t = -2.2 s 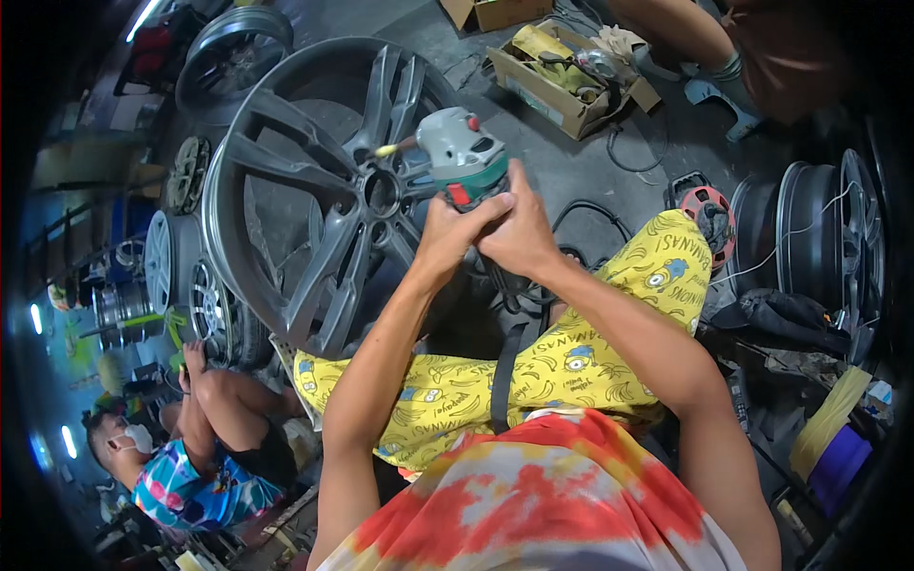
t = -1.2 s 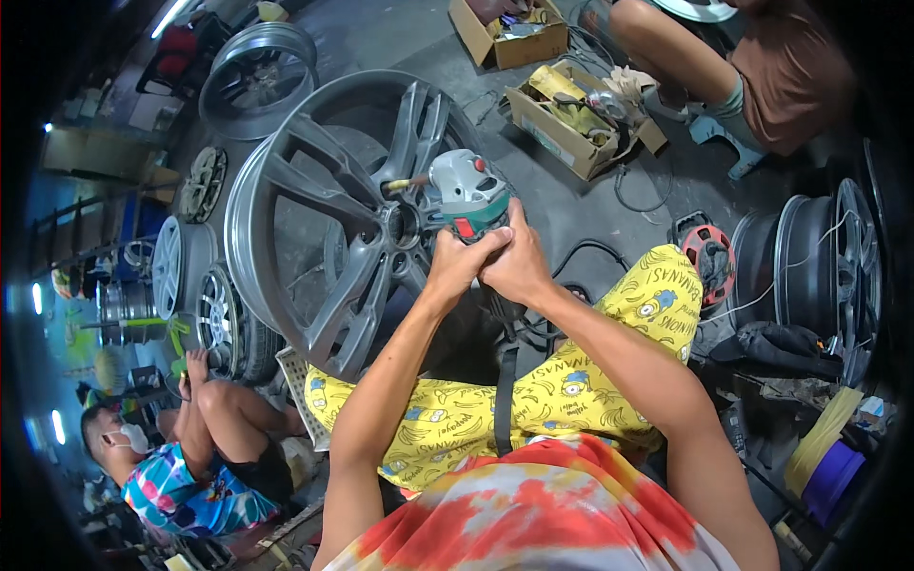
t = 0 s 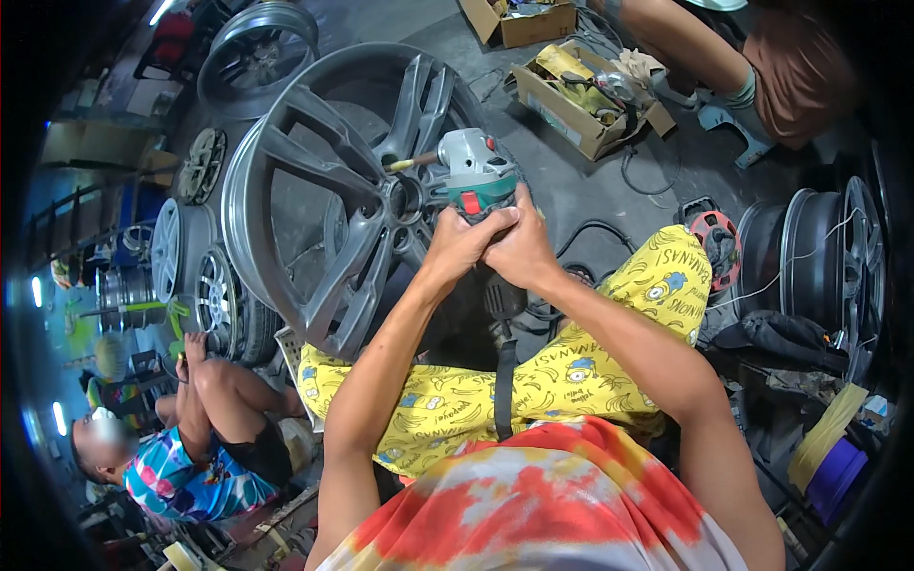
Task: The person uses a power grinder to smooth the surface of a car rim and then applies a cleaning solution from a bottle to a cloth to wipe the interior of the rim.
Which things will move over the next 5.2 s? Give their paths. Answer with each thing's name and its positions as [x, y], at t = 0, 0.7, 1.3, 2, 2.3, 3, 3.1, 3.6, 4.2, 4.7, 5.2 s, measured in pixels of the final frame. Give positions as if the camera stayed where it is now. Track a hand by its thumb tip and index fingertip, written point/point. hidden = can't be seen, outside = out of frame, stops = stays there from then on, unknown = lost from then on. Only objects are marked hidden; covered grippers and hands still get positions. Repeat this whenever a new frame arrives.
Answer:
grey and teal power grinder: [481, 186] [506, 204] [398, 204] [417, 205] [415, 203] [423, 205] [424, 200] [484, 190] [450, 230] [439, 230] [442, 236]
left hand: [514, 212]/[512, 210] [247, 179]/[231, 164] [221, 183]/[224, 176] [220, 184]/[224, 178] [221, 182]/[225, 175] [230, 187]/[230, 179] [230, 185]/[231, 176] [221, 185]/[225, 177] stops
right hand: [470, 228]/[499, 191] [484, 241]/[495, 187] [395, 240]/[418, 182] [410, 243]/[433, 188] [407, 243]/[431, 189] [410, 238]/[438, 191] [411, 235]/[439, 189] [461, 230]/[483, 180] [444, 264]/[463, 204] [431, 265]/[450, 209] [434, 271]/[458, 211]

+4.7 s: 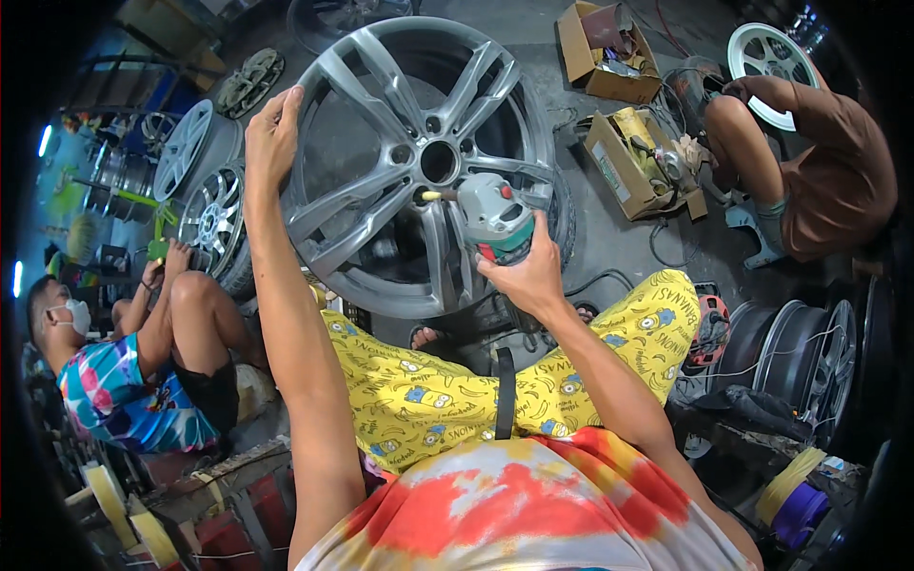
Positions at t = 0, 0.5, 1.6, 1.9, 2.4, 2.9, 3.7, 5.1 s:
grey and teal power grinder: [500, 224] [499, 231] [534, 227] [536, 222] [526, 212] [527, 210] [551, 189] [535, 177]
right hand: [481, 254]/[516, 210] [481, 260]/[520, 215] [507, 260]/[544, 216] [516, 250]/[552, 215] [506, 240]/[543, 207] [506, 239]/[542, 208] [528, 209]/[564, 183] [513, 201]/[549, 177]

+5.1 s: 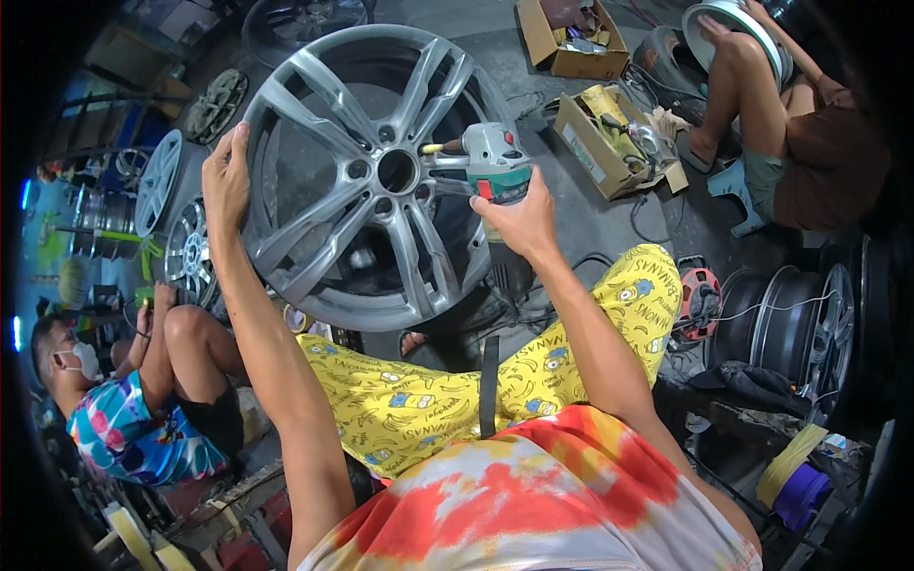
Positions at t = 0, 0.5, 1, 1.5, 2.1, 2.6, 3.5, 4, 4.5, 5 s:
grey and teal power grinder: [497, 171] [492, 171] [529, 172] [473, 152] [475, 158] [501, 188] [506, 193] [515, 213] [515, 209] [490, 189]
left hand: [243, 125]/[245, 123] [242, 125]/[244, 121] [242, 126]/[245, 123] [247, 125]/[249, 122] [249, 124]/[251, 121] [254, 116]/[257, 112] [276, 109]/[275, 100] stops
right hand: [476, 199]/[513, 168] [475, 199]/[510, 169] [500, 199]/[533, 167] [453, 186]/[491, 143] [455, 189]/[494, 150] [484, 221]/[516, 178] [492, 224]/[518, 172] [495, 244]/[527, 200] [493, 237]/[526, 193] [477, 222]/[503, 173]

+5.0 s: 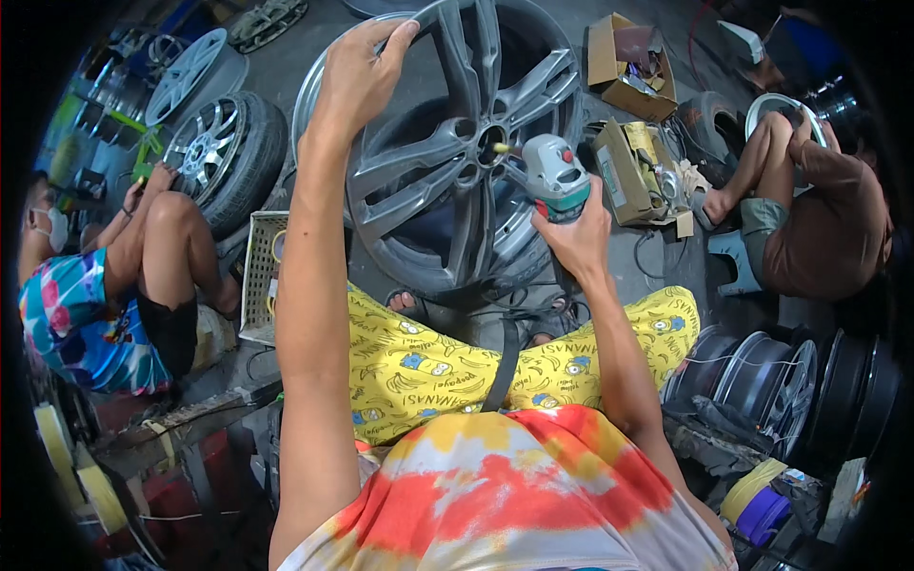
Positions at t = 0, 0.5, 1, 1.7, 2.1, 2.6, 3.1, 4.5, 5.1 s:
grey and teal power grinder: [558, 183] [556, 180] [573, 194] [568, 193] [586, 195] [582, 203] [590, 210] [584, 192] [574, 199]
grey five double-spoke alloy rim: [450, 144] [451, 149] [454, 153] [452, 154] [458, 147] [459, 139] [483, 144] [462, 151] [457, 146]
left hand: [413, 28]/[410, 21] [425, 33]/[423, 36] [454, 42]/[447, 30] [444, 54]/[428, 46] [427, 308]/[392, 314] [446, 270]/[444, 285] [416, 192]/[393, 215] [463, 313]/[456, 285] [470, 276]/[460, 289]
right hand: [537, 208]/[573, 174] [543, 207]/[583, 168] [552, 220]/[592, 185] [551, 221]/[590, 186] [558, 218]/[595, 191] [556, 224]/[592, 200] [564, 230]/[600, 203] [569, 216]/[604, 183] [557, 222]/[592, 184]

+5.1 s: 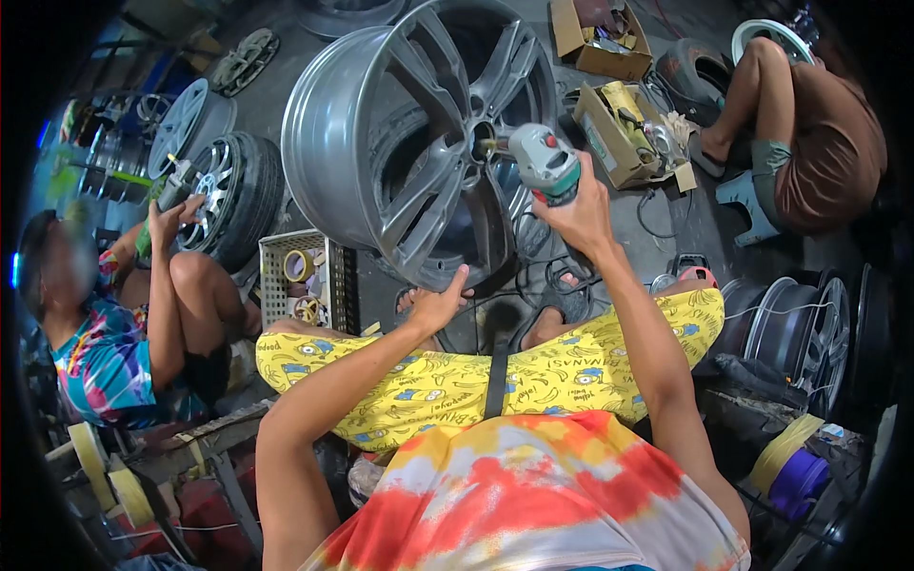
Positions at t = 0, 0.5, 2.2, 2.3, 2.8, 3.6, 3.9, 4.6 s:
grey and teal power grinder: [548, 168] [551, 166] [547, 160] [545, 151] [546, 148] [560, 151] [557, 150] [552, 165]
grey five double-spoke alloy rim: [426, 143] [424, 140] [426, 145] [414, 153] [416, 158] [421, 152] [425, 146] [427, 142]
left hand: [467, 266]/[464, 281] [461, 267]/[462, 281] [385, 185]/[353, 229] [403, 186]/[360, 230] [430, 288]/[402, 298] [454, 301]/[428, 294] [466, 279]/[453, 285] [467, 265]/[462, 275]
right hand: [536, 194]/[564, 150] [540, 192]/[570, 152] [539, 194]/[566, 143] [537, 183]/[565, 134] [541, 178]/[570, 132] [548, 184]/[581, 136] [546, 182]/[574, 139] [541, 192]/[567, 148]

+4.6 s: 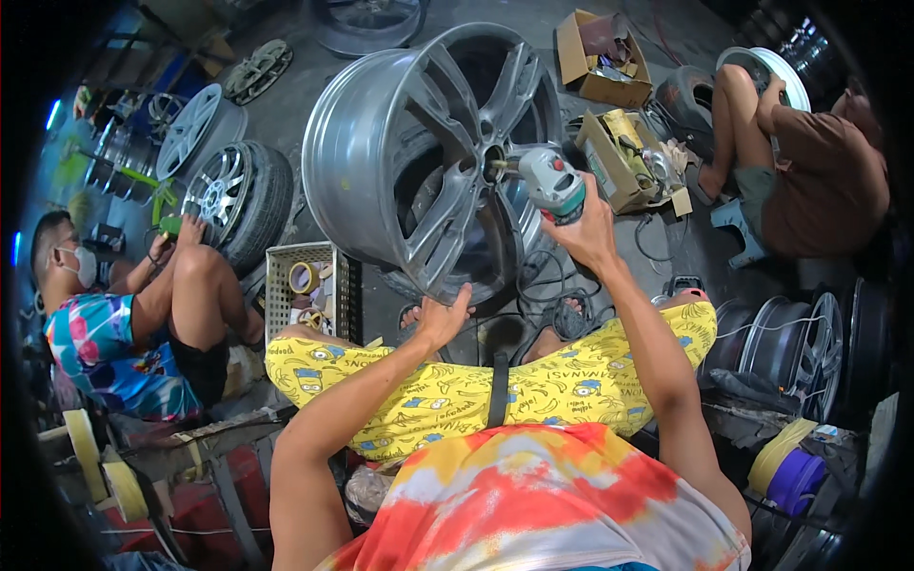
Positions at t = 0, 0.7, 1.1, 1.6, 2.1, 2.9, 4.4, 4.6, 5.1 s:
grey and teal power grinder: [556, 188] [571, 182] [576, 197] [601, 197] [572, 189] [550, 194] [552, 210] [551, 207] [550, 192]
left hand: [471, 283]/[466, 293] [464, 283]/[464, 288] [459, 284]/[452, 280] [376, 211]/[350, 236] [579, 236]/[566, 231] [565, 211]/[553, 219] [434, 292]/[424, 288] [437, 289]/[427, 292] [429, 281]/[417, 263]
right hand: [545, 214]/[570, 173] [557, 209]/[586, 172] [562, 218]/[589, 186] [584, 219]/[614, 181] [557, 214]/[588, 167] [540, 215]/[562, 173] [538, 231]/[568, 186] [537, 231]/[566, 187] [540, 217]/[569, 172]

